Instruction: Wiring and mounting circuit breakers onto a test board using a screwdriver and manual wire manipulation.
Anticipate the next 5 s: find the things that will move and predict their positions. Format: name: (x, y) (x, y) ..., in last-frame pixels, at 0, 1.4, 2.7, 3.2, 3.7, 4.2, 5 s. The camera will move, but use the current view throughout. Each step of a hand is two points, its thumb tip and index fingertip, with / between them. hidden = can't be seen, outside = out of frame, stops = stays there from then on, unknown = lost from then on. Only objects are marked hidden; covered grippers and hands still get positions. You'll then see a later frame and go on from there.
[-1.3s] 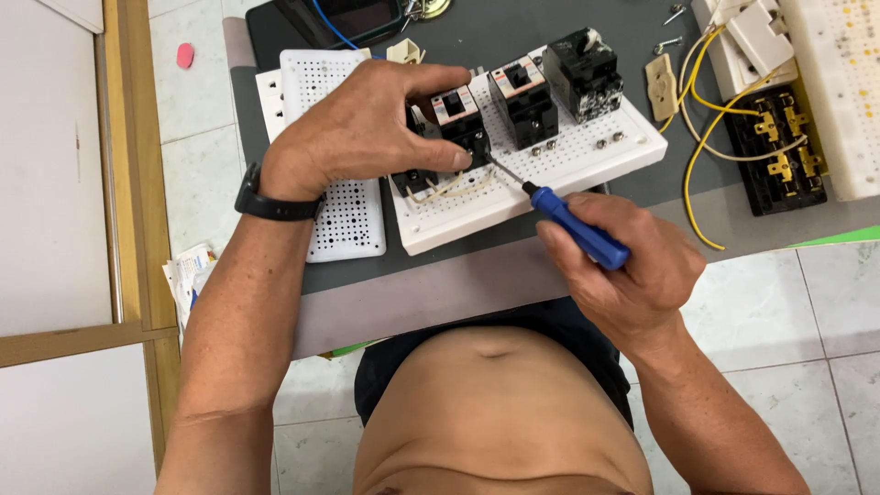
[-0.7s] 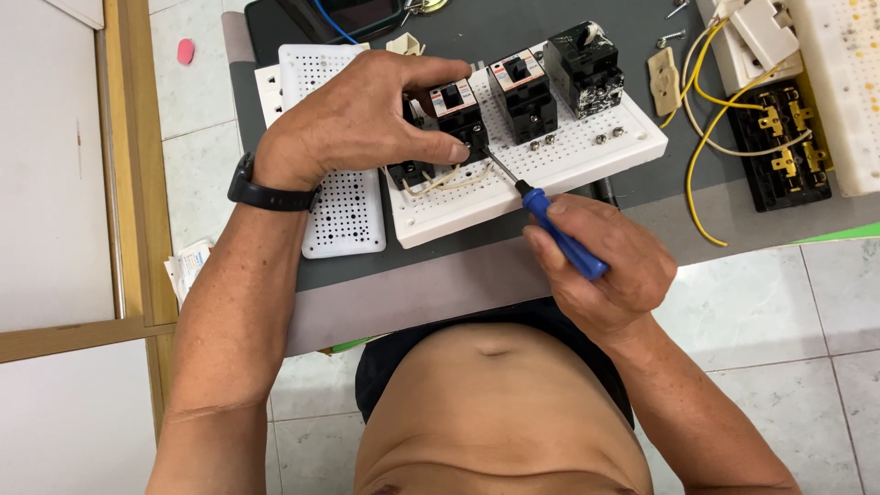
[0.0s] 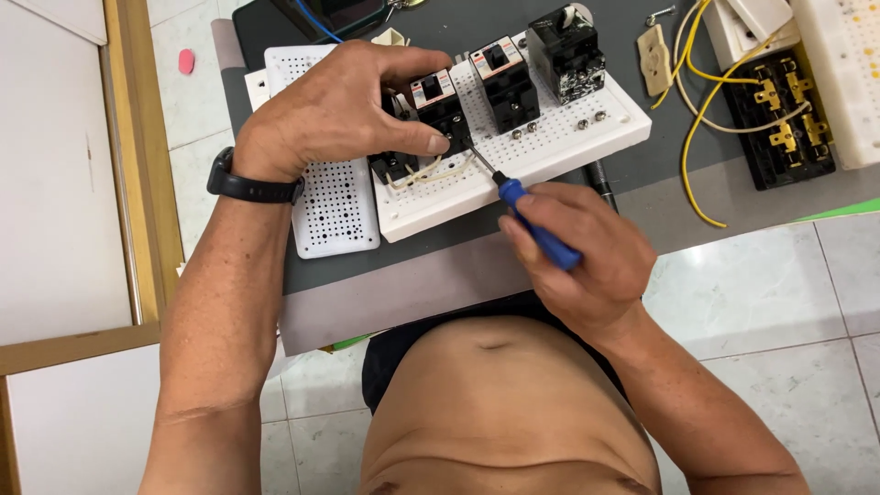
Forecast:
blue-handled screwdriver: (524, 208) (654, 254) (631, 162) stops
black screwdriver with blue cap: (597, 179) (597, 179) (597, 179) (597, 179) (597, 179) (597, 179) (596, 216)
left hand: (443, 149)/(447, 56) (454, 169)/(460, 70) (478, 195)/(458, 220) (478, 181)/(459, 214) (468, 159)/(464, 207) (495, 176)/(456, 97) (481, 183)/(435, 108)
right hand: (503, 220)/(524, 206) (657, 258)/(679, 250) (594, 212)/(633, 201) (607, 210)/(638, 198) (658, 200)/(662, 177) (587, 226)/(629, 209) (604, 238)/(623, 224)

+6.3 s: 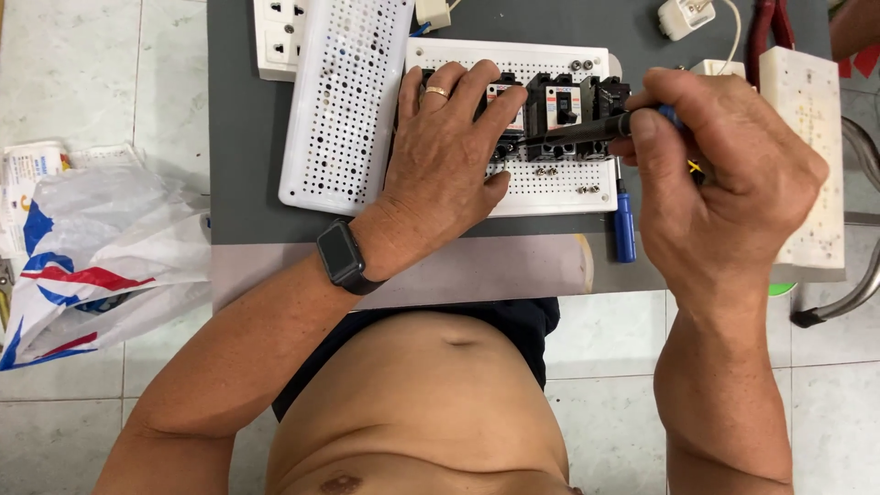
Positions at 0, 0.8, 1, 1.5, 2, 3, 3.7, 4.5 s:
black screwdriver with blue cap: (588, 131) (555, 124) (537, 134) (547, 125) (541, 127) (533, 129) stops
right hand: (652, 98)/(644, 87) (544, 76)/(587, 84) (545, 108)/(546, 96) (538, 95)/(605, 83) (560, 94)/(599, 71) (542, 90)/(615, 69) (547, 94)/(601, 70) (548, 98)/(518, 64)

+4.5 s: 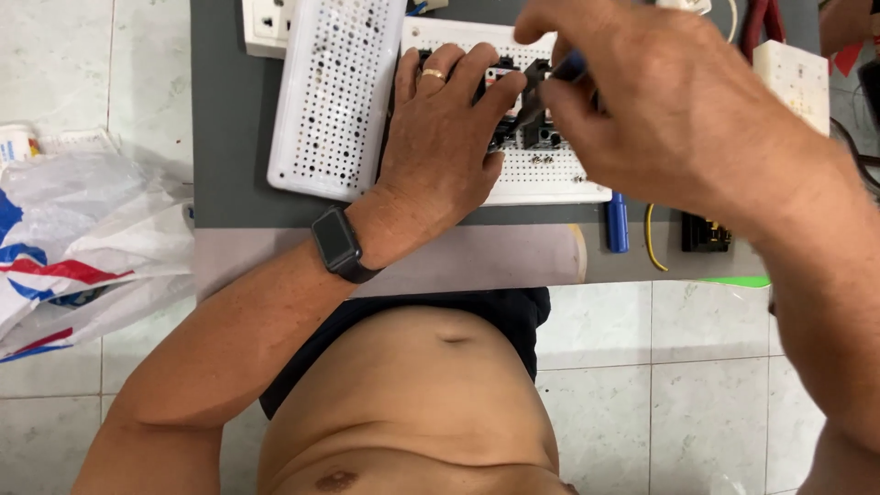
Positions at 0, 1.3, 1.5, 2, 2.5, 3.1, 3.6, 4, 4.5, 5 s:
black screwdriver with blue cap: (533, 110) (543, 108) (542, 109) (541, 114) (546, 120) (553, 112) (550, 120) (564, 111) (539, 115) (516, 118)
left hand: (490, 154)/(513, 87) (492, 151)/(516, 87) (494, 149)/(518, 80) (500, 151)/(518, 81) (496, 155)/(520, 76) (509, 160)/(507, 111) (487, 160)/(471, 192) (462, 130)/(498, 88) (448, 124)/(514, 79) (417, 108)/(460, 31)
right hand: (554, 80)/(524, 44) (562, 69)/(544, 13) (545, 55)/(547, 39) (574, 86)/(544, 32) (570, 90)/(600, 81) (585, 79)/(636, 79) (563, 96)/(626, 90) (606, 97)/(620, 115) (579, 102)/(581, 122) (566, 98)/(609, 116)

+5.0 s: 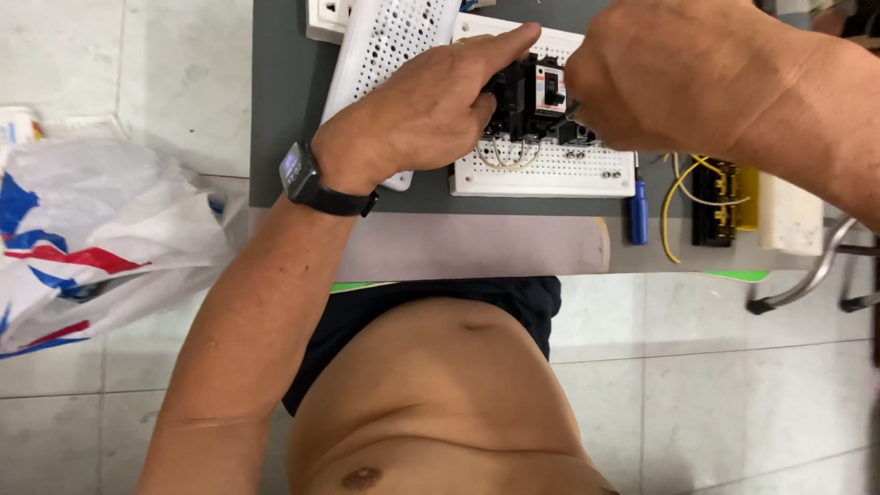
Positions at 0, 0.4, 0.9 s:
left hand: (484, 96)/(533, 24) (473, 95)/(522, 24) (477, 120)/(526, 40)
right hand: (624, 91)/(663, 109) (583, 118)/(601, 91) (593, 118)/(626, 91)

